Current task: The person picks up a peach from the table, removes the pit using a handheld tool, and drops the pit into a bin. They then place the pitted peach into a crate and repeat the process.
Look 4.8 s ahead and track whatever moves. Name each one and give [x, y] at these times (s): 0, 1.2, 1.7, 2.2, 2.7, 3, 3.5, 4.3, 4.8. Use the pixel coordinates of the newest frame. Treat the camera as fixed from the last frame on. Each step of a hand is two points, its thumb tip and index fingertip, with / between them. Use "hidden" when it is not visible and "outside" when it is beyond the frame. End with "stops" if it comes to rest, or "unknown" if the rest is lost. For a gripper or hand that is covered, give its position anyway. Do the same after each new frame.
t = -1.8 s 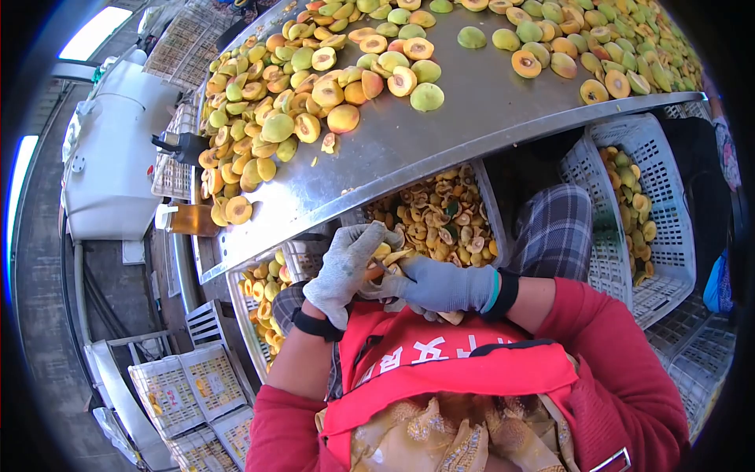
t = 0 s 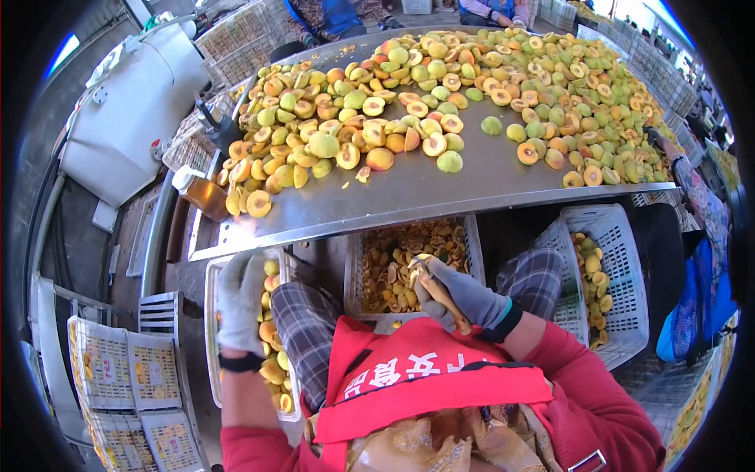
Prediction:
wooden-handled pitting tool: [438, 291] [476, 145] [441, 110] [388, 129] [392, 93] [360, 97] [362, 118] [383, 153] [416, 280]
yellow-green peach half: hidden hidden hidden hidden hidden hidden hidden [295, 133] [347, 255]
large green-yellow peach half: [323, 145] [323, 145] [323, 145] [325, 183] [320, 207] stops
heap of peach halves: [348, 122] [348, 122] [335, 150] [340, 169] [339, 170] [333, 161] [340, 175] [349, 177] [349, 177]
left hand: [262, 267]/[263, 255] [239, 179]/[232, 177] [263, 153]/[255, 157] [302, 147]/[303, 150] [268, 115]/[275, 99] [290, 104]/[293, 100] [315, 122]/[322, 111] [304, 134]/[291, 119] [314, 241]/[354, 232]
right hand: [432, 262]/[426, 299] [461, 133]/[460, 134] [429, 106]/[429, 106] [378, 125]/[371, 126] [381, 89]/[379, 81] [342, 91]/[341, 91] [351, 122]/[346, 123] [374, 157]/[365, 145] [407, 262]/[399, 266]

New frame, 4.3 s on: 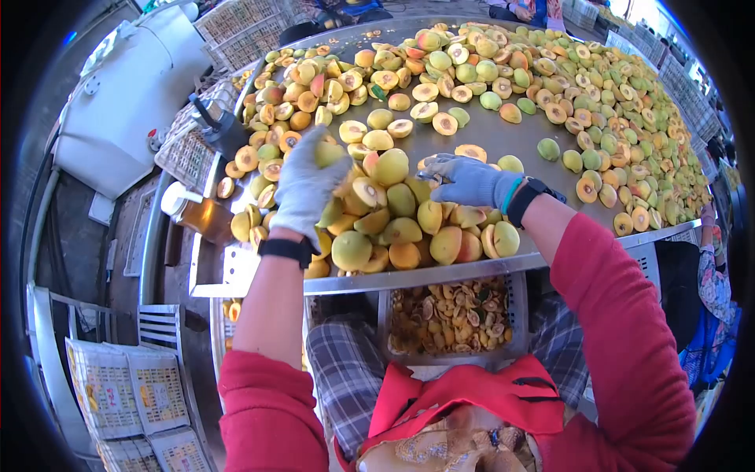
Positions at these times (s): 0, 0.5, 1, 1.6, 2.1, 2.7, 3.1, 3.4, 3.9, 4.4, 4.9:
wooden-handled pitting tool: [446, 189] [492, 370] [483, 345] [487, 343] [498, 363] [494, 373] [498, 370] [485, 365] [496, 376] [510, 382] [518, 366]
yellow-green peach half: [329, 155] [421, 352] [463, 350] [483, 346] [475, 351] [480, 352] [487, 339] [483, 343] [472, 354] [481, 352] [418, 333]
left hand: [344, 159]/[322, 131] [382, 343]/[427, 321] [461, 352]/[457, 312] [490, 368]/[483, 314] [486, 366]/[485, 322] [484, 343]/[484, 318] [491, 328]/[490, 309] [492, 327]/[491, 315] [493, 335]/[490, 332] [493, 329]/[498, 322] [385, 316]/[418, 292]
right hand: [436, 194]/[421, 173] [486, 354]/[472, 352] [475, 360]/[474, 351] [483, 358]/[485, 336] [489, 368]/[474, 359] [481, 377]/[467, 361] [485, 370]/[471, 357] [472, 369]/[471, 355] [476, 382]/[475, 384] [488, 380]/[494, 388] [512, 335]/[500, 356]

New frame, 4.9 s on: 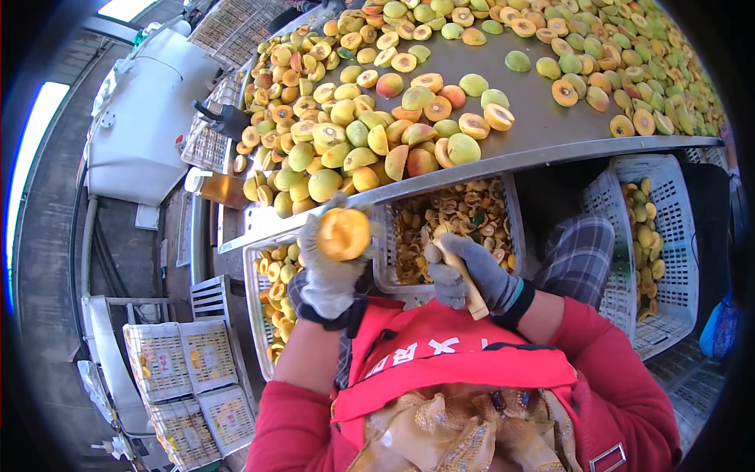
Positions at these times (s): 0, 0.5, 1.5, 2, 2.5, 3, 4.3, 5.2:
wooden-handled pitting tool: [459, 271] [463, 262] [443, 261] [448, 260] [441, 277] [442, 283] [380, 284] [392, 283]
large green-yellow peach half: [324, 184] [324, 184] [398, 238] [406, 237] [416, 235] [415, 238] [323, 250] [336, 249]
left hand: [305, 218]/[341, 199] [266, 264]/[250, 254] [364, 224]/[392, 205] [380, 225]/[401, 205] [406, 231]/[411, 201] [410, 228]/[417, 210] [341, 248]/[332, 215] [350, 244]/[346, 217]
right hand: [445, 235]/[433, 258] [452, 223]/[442, 244] [425, 252]/[422, 261] [427, 252]/[418, 252] [419, 267]/[417, 268] [417, 275]/[419, 283] [354, 288]/[368, 278] [369, 290]/[380, 273]

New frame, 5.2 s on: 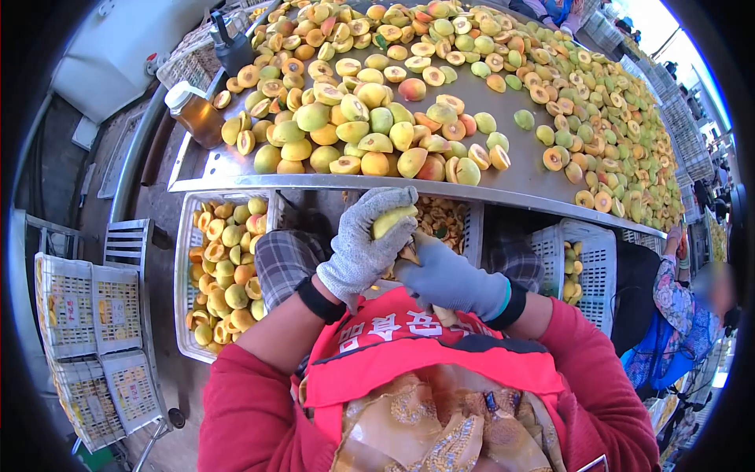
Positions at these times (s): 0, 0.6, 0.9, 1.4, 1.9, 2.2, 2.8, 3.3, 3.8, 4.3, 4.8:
wooden-handled pitting tool: [416, 269] [423, 263] [418, 259] [429, 262] [418, 253] [429, 268] [419, 267] [427, 269] [440, 267] [430, 271] [423, 263]
large green-yellow peach half: [394, 224] [398, 221] [398, 216] [398, 215] [409, 215] [405, 230] [412, 223] [418, 222] [409, 232] stops
left hand: [405, 223]/[409, 197] [404, 217]/[408, 192] [403, 210]/[403, 185] [406, 204]/[413, 188] [423, 208]/[419, 191] [415, 209]/[421, 205] [425, 217]/[423, 200] [436, 219]/[436, 209] [430, 210]/[434, 209] [435, 209]/[434, 205] [440, 200]/[438, 198]
right hand: [397, 271]/[399, 258] [403, 268]/[402, 264] [401, 261]/[404, 249] [406, 266]/[400, 255] [403, 260]/[410, 240] [411, 278]/[411, 279] [401, 270]/[404, 241] [412, 273]/[412, 263] [419, 271]/[425, 284] [414, 277]/[419, 282] [412, 268]/[413, 263]

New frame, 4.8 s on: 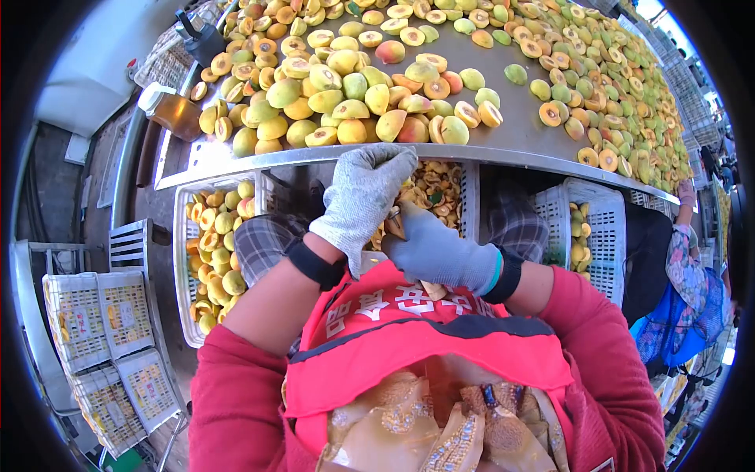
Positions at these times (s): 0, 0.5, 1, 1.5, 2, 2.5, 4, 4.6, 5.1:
wooden-handled pitting tool: [402, 234] [416, 248] [402, 245] [421, 235] [437, 215] [433, 221] [443, 201] [397, 199] [402, 227]
large green-yellow peach half: [388, 201] [384, 204] [390, 191] [337, 174] [163, 289] hidden hidden hidden hidden
orange-yellow peach half: [352, 132] [352, 132] [352, 132] [352, 132] [352, 132] [352, 132] [341, 147] [366, 172] [386, 185]
left hand: [413, 163]/[413, 160] [407, 181]/[416, 171] [378, 159]/[395, 149] [282, 146]/[332, 133] [145, 288]/[152, 277] [225, 307]/[223, 305] [305, 128]/[344, 117] [341, 142]/[366, 135] [386, 155]/[408, 163]
right hand: [389, 241]/[392, 234] [395, 252]/[413, 264] [380, 239]/[393, 250] [422, 182]/[402, 232] [441, 171]/[425, 212] [435, 179]/[416, 213] [423, 186]/[417, 204] [371, 207]/[374, 201] [375, 230]/[384, 253]

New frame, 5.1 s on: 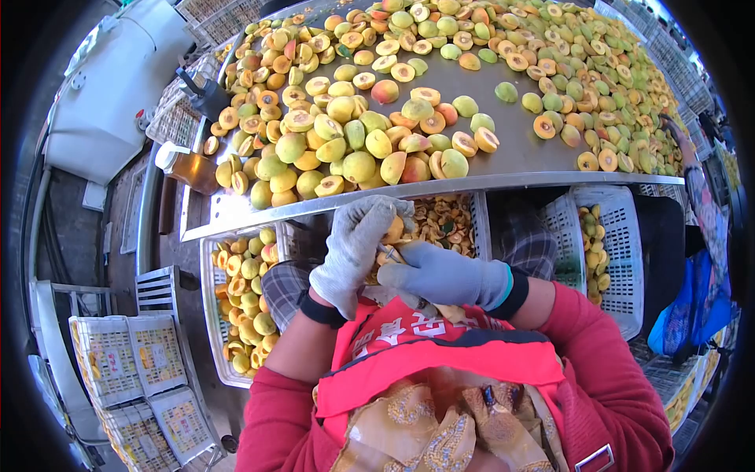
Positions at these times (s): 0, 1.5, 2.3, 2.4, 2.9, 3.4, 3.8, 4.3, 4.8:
wooden-handled pitting tool: [407, 269] [457, 272] [422, 258] [428, 259] [413, 254] [432, 262] [414, 266] [396, 259] [391, 260]
round yellow peach half: [359, 165] [359, 165] [378, 230] [371, 230] [379, 241] [354, 244] [339, 263] [344, 261] [352, 260]
left hand: [385, 208]/[407, 211] [351, 187]/[337, 158] [352, 221]/[374, 209] [343, 220]/[371, 210] [354, 228]/[369, 212] [343, 261]/[350, 211] [308, 245]/[347, 234] [329, 255]/[354, 237] [321, 244]/[353, 230]
right hand: [383, 275]/[394, 293] [436, 261]/[441, 277] [408, 253]/[412, 264] [409, 255]/[417, 261] [401, 263]/[410, 260] [417, 243]/[416, 251] [399, 258]/[399, 259] [386, 273]/[393, 271] [382, 277]/[393, 260]

